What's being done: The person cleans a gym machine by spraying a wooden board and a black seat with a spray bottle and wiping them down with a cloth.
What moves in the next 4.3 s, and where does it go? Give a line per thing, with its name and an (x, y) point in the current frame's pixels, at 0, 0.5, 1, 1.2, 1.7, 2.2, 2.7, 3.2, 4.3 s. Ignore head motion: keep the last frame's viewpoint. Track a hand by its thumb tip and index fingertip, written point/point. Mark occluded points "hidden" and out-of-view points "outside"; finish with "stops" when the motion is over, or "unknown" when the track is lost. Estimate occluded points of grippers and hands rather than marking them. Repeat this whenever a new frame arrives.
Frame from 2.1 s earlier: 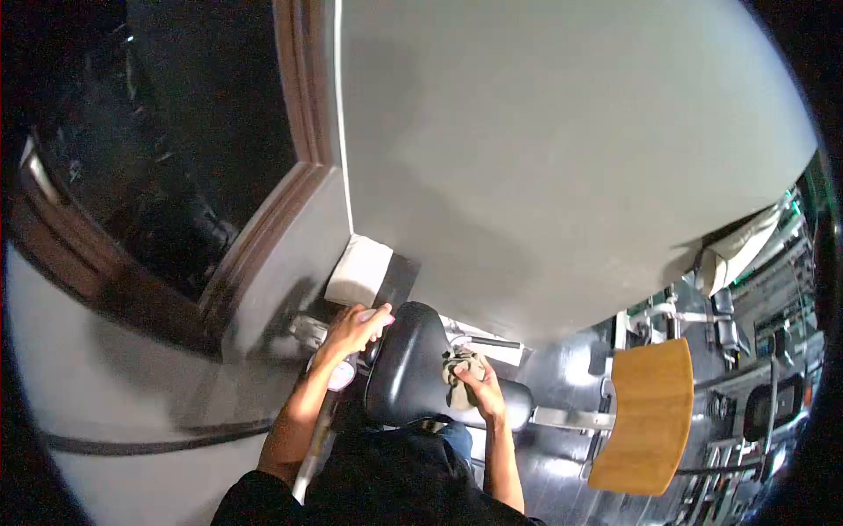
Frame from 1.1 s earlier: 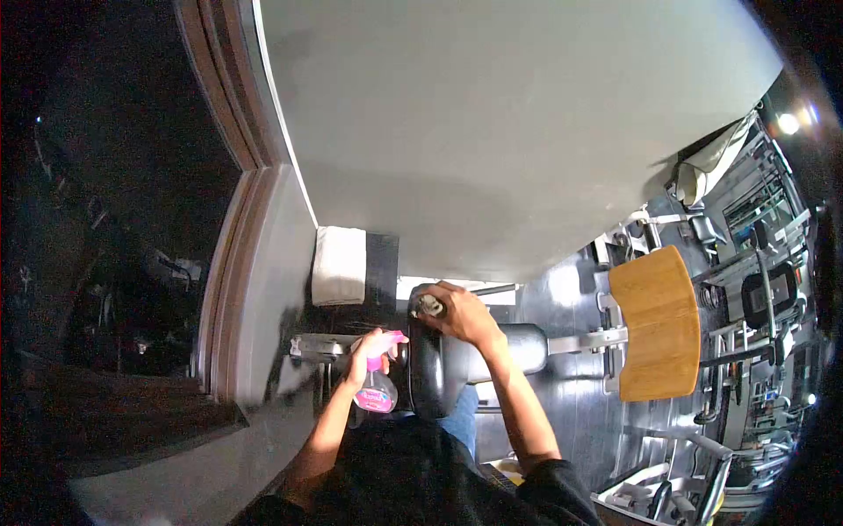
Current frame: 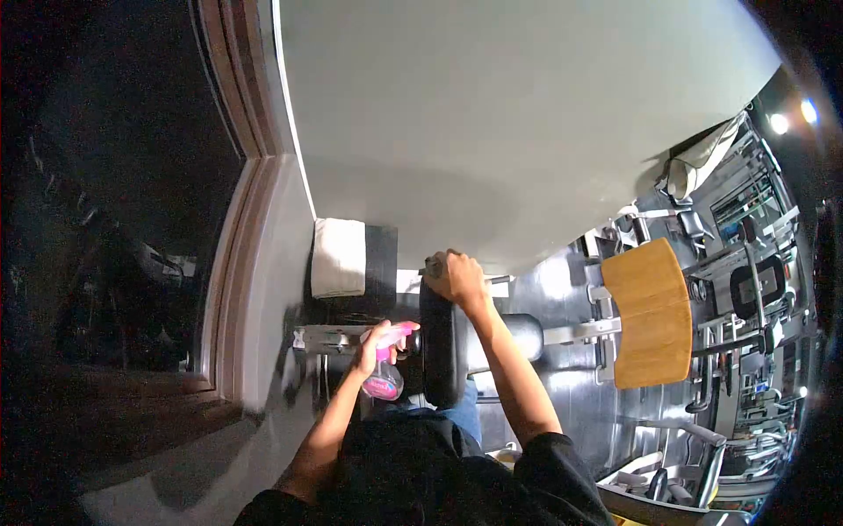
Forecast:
clear spray bottle with pink nozzle: (385, 366) (385, 369) (358, 389) (362, 391) (363, 394) (356, 394) (361, 396) (389, 376) (419, 362)
crumpled beige cleaning cloth: (435, 268) (436, 292) (437, 344) (441, 308) (436, 359) (417, 359) (412, 352) (451, 388) (446, 408)
left hand: (384, 317)/(411, 327) (379, 321)/(407, 328) (338, 338)/(367, 353) (349, 342)/(375, 348) (358, 346)/(383, 354) (345, 344)/(371, 358) (353, 344)/(378, 354) (407, 337)/(417, 338) (454, 320)/(455, 335)
right hand: (433, 275)/(442, 263) (429, 304)/(433, 285) (436, 354)/(433, 333) (437, 316)/(443, 298) (433, 364)/(433, 346) (416, 360)/(411, 344) (408, 358)/(407, 341) (445, 395)/(448, 370) (442, 412)/(438, 403)

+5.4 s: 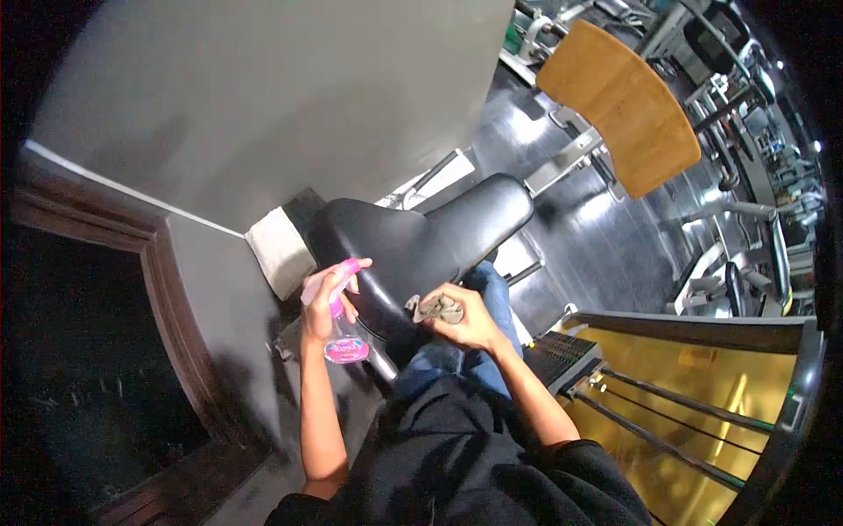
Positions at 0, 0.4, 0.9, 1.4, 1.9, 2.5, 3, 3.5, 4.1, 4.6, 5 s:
clear spray bottle with pink nozzle: (342, 325) (340, 322) (337, 314) (336, 303) (332, 303) (333, 309) (331, 304) (321, 299) (316, 301) (320, 300) (329, 291)
crumpled beige cleaning cloth: (439, 309) (442, 287) (435, 282) (424, 284) (417, 282) (404, 263) (390, 252) (376, 239) (366, 220) (344, 197) (350, 191)
left hand: (334, 263)/(364, 264) (333, 264)/(362, 267) (336, 265)/(364, 265) (342, 250)/(362, 270) (317, 237)/(340, 270) (308, 243)/(334, 278) (312, 238)/(338, 280) (314, 241)/(341, 281) (316, 239)/(342, 276) (301, 238)/(336, 282) (303, 244)/(329, 284)
right hand: (432, 321)/(429, 302) (433, 293)/(433, 282) (424, 289)/(424, 273) (417, 292)/(412, 277) (410, 291)/(405, 275) (398, 271)/(392, 257) (385, 262)/(377, 247) (369, 249)/(362, 234) (358, 228)/(354, 215) (338, 205)/(333, 194) (347, 197)/(342, 188)

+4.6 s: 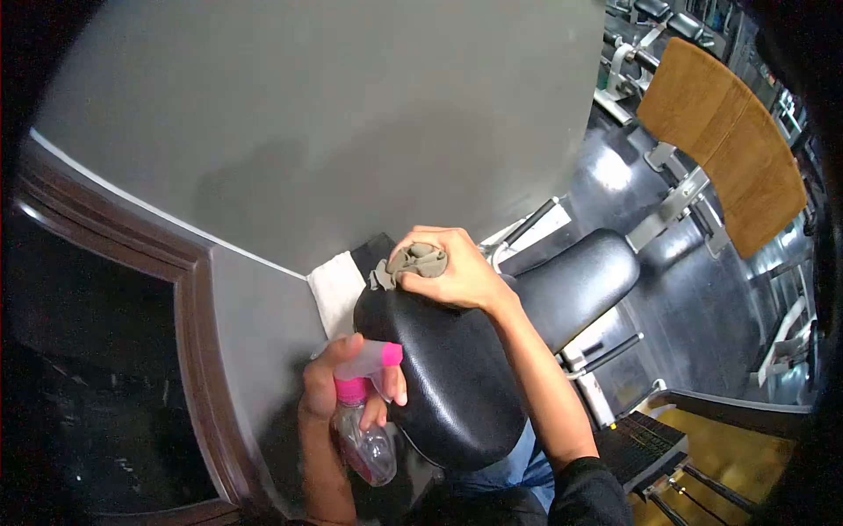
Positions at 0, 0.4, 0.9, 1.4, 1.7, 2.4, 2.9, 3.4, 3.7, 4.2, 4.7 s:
clear spray bottle with pink nozzle: (358, 416) (371, 409) (376, 418) (369, 413) (367, 415) (361, 421) (378, 409) (380, 374) (365, 348) (368, 341) (367, 352)
crumpled beige cleaning cloth: (414, 263) (424, 252) (440, 262) (448, 256) (459, 276) (500, 330) (536, 358) (524, 340) (496, 342) (521, 371) (532, 398)
left hand: (339, 325)/(387, 389) (337, 339)/(377, 391) (326, 333)/(375, 388) (329, 332)/(379, 389) (330, 326)/(377, 387) (339, 313)/(385, 377) (504, 337)/(460, 363) (509, 323)/(455, 343) (458, 274)/(441, 306) (444, 260)/(425, 315) (436, 260)/(422, 315)
right hand: (403, 275)/(398, 257) (419, 261)/(414, 246) (417, 255)/(419, 259) (439, 252)/(435, 248) (454, 281)/(453, 266) (492, 341)/(492, 321) (533, 364)/(531, 349) (517, 347)/(518, 333) (489, 354)/(486, 333) (511, 379)/(510, 365) (521, 404)/(522, 392)

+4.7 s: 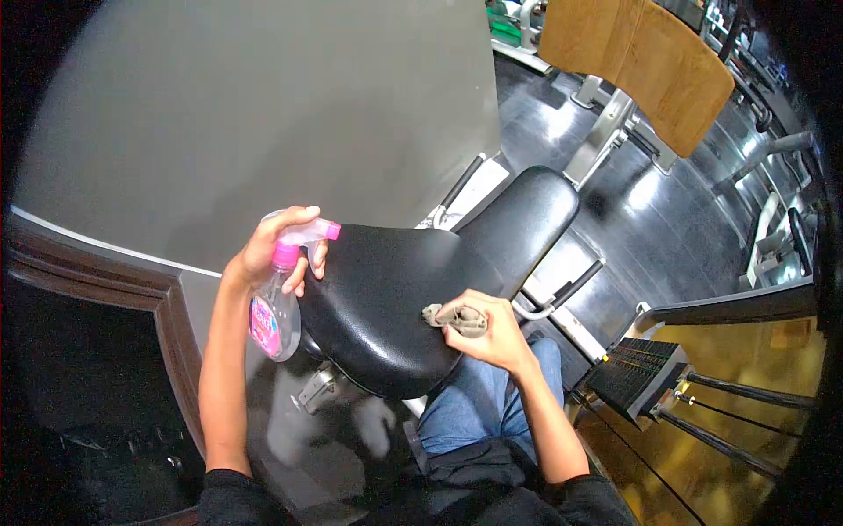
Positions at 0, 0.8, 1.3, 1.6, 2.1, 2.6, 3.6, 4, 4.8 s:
clear spray bottle with pink nozzle: (279, 289) (333, 390) (343, 381) (343, 377) (339, 368) (339, 366) (349, 353) (349, 357) (430, 294)
crumpled beige cleaning cloth: (457, 318) (475, 335) (471, 341) (486, 303) (471, 280) (465, 271) (447, 260) (418, 257) (499, 267)
left hand: (312, 203)/(318, 252) (292, 301)/(343, 341) (316, 293)/(360, 334) (317, 295)/(360, 332) (314, 290)/(356, 328) (318, 294)/(359, 324) (333, 274)/(359, 332) (333, 283)/(363, 316) (410, 206)/(418, 243)
right hand: (447, 326)/(445, 313) (477, 323)/(482, 317) (475, 330)/(481, 321) (482, 301)/(480, 292) (465, 284)/(464, 275) (460, 275)/(457, 266) (446, 268)/(441, 258) (416, 263)/(409, 252) (491, 261)/(486, 258)

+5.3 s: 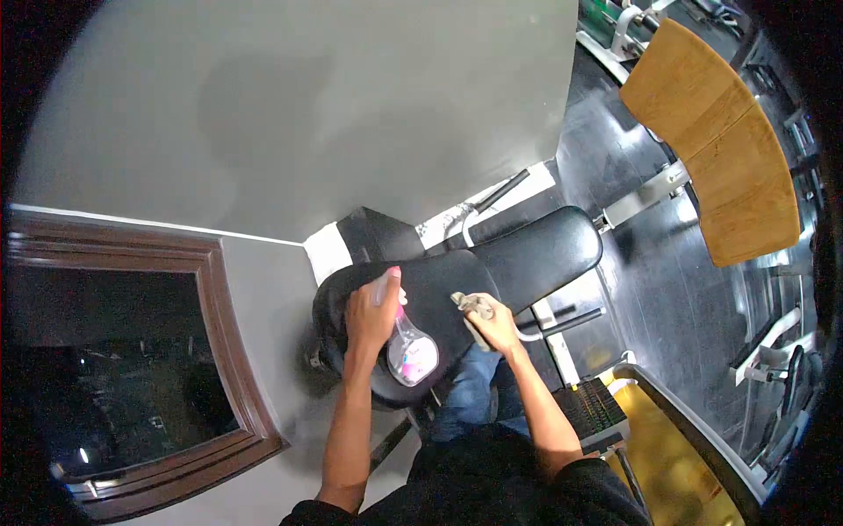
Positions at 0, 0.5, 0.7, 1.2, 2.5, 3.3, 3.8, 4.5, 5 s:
clear spray bottle with pink nozzle: (403, 335) (383, 309) (379, 298) (373, 286) (378, 289) (384, 298) (414, 318) (444, 334) (448, 339)
crumpled beige cleaning cloth: (474, 312) (452, 276) (414, 270) (402, 255) (438, 253) (453, 264) (463, 282) (470, 318) (477, 326)
left hand: (397, 269)/(400, 296) (375, 269)/(378, 269) (373, 264)/(377, 258) (380, 267)/(383, 263) (377, 263)/(381, 264) (373, 252)/(381, 267) (402, 282)/(409, 286) (447, 310)/(442, 313) (455, 311)/(448, 315)
right hand: (467, 310)/(468, 297) (443, 274)/(447, 266) (404, 273)/(407, 260) (398, 264)/(404, 256) (434, 258)/(437, 251) (447, 266)/(453, 258) (458, 286)/(462, 278) (463, 319)/(463, 308) (468, 328)/(471, 317)

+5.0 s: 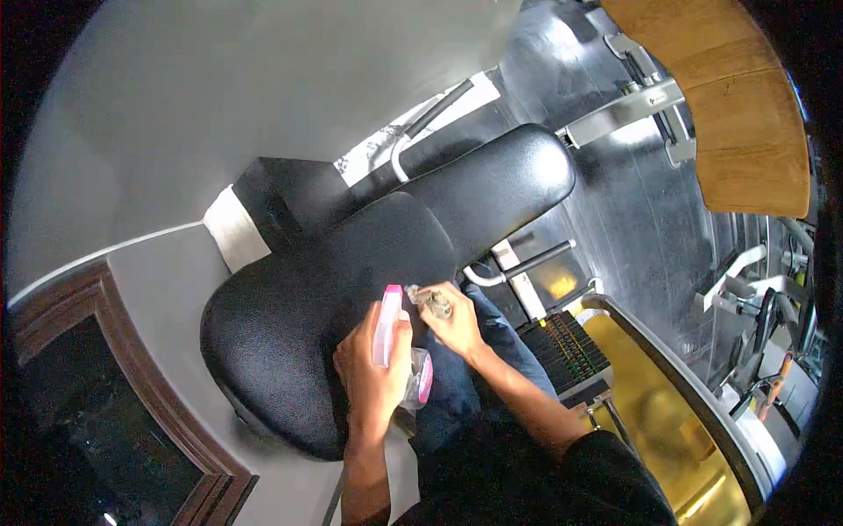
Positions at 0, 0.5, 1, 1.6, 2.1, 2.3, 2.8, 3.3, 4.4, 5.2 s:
clear spray bottle with pink nozzle: (403, 358) (413, 353) (415, 355) (416, 352) (414, 345) (414, 344) (408, 340) (404, 307) (421, 271) (422, 267)
crumpled beige cleaning cloth: (433, 302) (448, 294) (445, 297) (444, 304) (451, 279) (459, 252) (449, 245) (433, 231) (383, 190) (420, 198)
left hand: (404, 315)/(395, 318) (412, 317)/(406, 318) (414, 316)/(408, 325) (417, 319)/(410, 323) (419, 316)/(412, 315) (419, 318)/(409, 316) (414, 318)/(406, 314) (406, 285)/(404, 285) (428, 246)/(428, 252) (424, 253)/(426, 252)
right hand: (423, 307)/(423, 291) (446, 283)/(450, 280) (459, 273)/(450, 269) (455, 276)/(439, 275) (442, 277)/(447, 269) (451, 248)/(457, 242) (439, 241)/(445, 234) (424, 228)/(429, 220) (373, 202)/(372, 194) (393, 192)/(408, 195)

